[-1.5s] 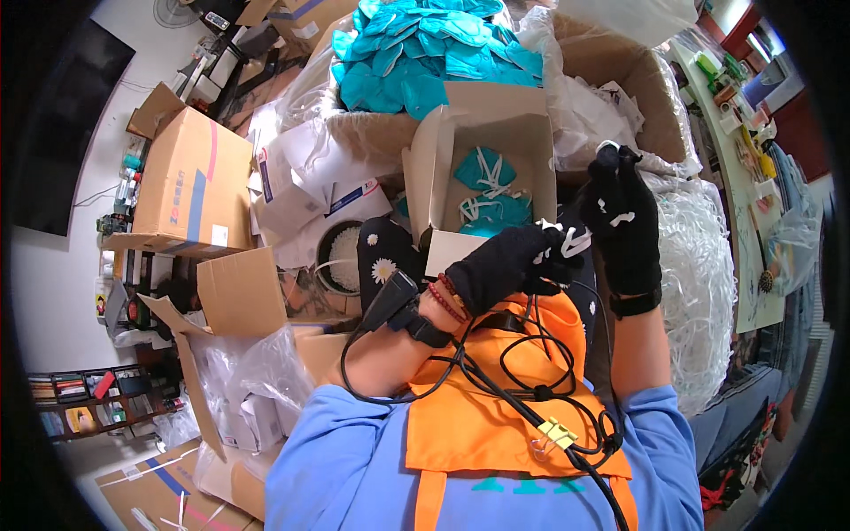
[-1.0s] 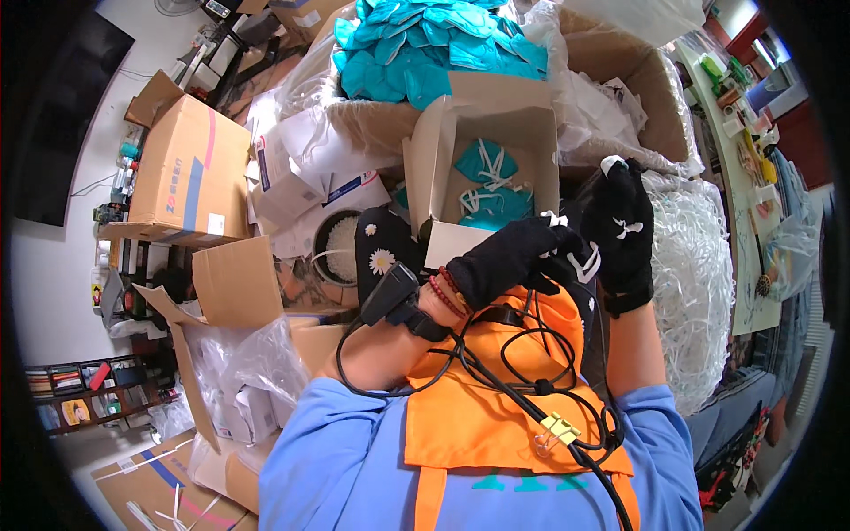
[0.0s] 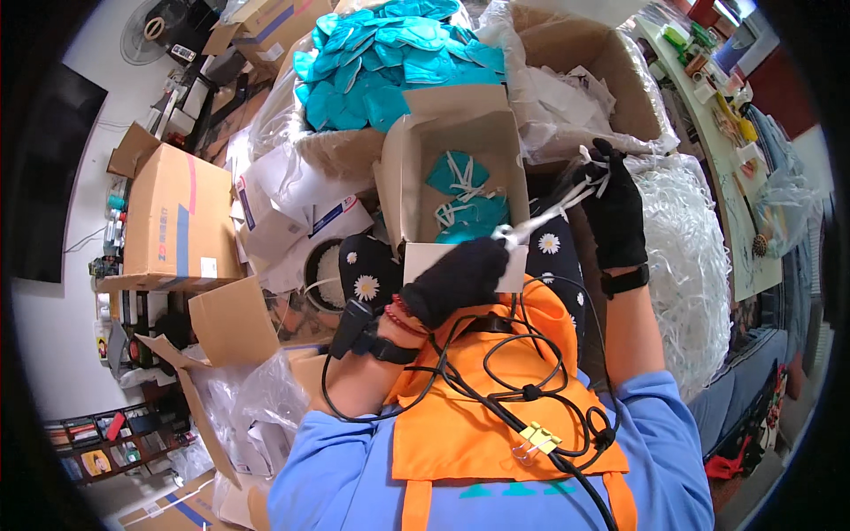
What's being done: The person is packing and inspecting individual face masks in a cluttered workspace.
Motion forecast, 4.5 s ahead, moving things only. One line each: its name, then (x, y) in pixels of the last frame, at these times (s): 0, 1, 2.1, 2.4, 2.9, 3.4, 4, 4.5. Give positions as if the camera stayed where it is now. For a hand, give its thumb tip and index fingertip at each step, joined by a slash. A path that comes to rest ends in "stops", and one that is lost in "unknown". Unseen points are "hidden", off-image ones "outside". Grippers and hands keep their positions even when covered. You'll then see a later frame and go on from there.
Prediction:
bunch of white elastic ear straps: (551, 212) (528, 200) (527, 253) (510, 248) (510, 262) (496, 225) (506, 257) (503, 262)
left hand: (503, 274)/(507, 263) (541, 232)/(549, 235) (508, 253)/(514, 239) (504, 261)/(508, 245) (495, 258)/(495, 250) (498, 270)/(508, 259) (503, 273)/(505, 256) (494, 259)/(501, 237)
right hand: (588, 174)/(595, 147) (543, 191)/(527, 192) (514, 223)/(518, 165) (503, 269)/(495, 243) (521, 253)/(516, 263) (493, 246)/(484, 227) (495, 286)/(480, 260) (511, 280)/(495, 235)

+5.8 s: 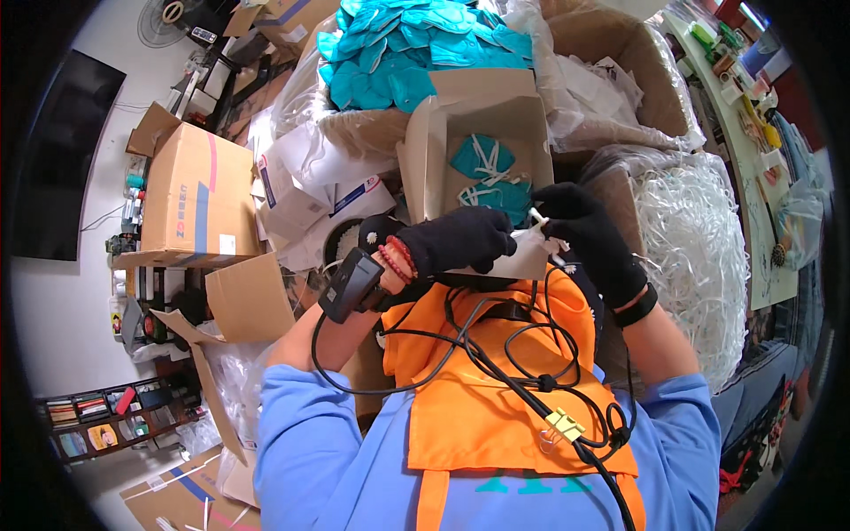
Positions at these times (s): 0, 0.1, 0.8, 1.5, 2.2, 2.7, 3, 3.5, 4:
bunch of white elastic ear straps: (534, 232) (537, 233) (523, 219) (540, 224) (531, 244) (532, 247) (536, 238) (539, 235) (548, 243)
left hand: (510, 254)/(503, 251) (504, 261)/(501, 252) (523, 256)/(534, 231) (511, 258)/(519, 244) (522, 269)/(515, 255) (523, 257)/(521, 255) (524, 282)/(545, 259) (521, 284)/(539, 253) (542, 291)/(540, 285)
right hand: (546, 231)/(537, 198) (547, 229)/(538, 201) (536, 231)/(534, 225) (523, 233)/(529, 168) (530, 254)/(531, 257) (543, 257)/(544, 273) (540, 248)/(542, 253) (544, 243)/(545, 245) (564, 233)/(545, 244)

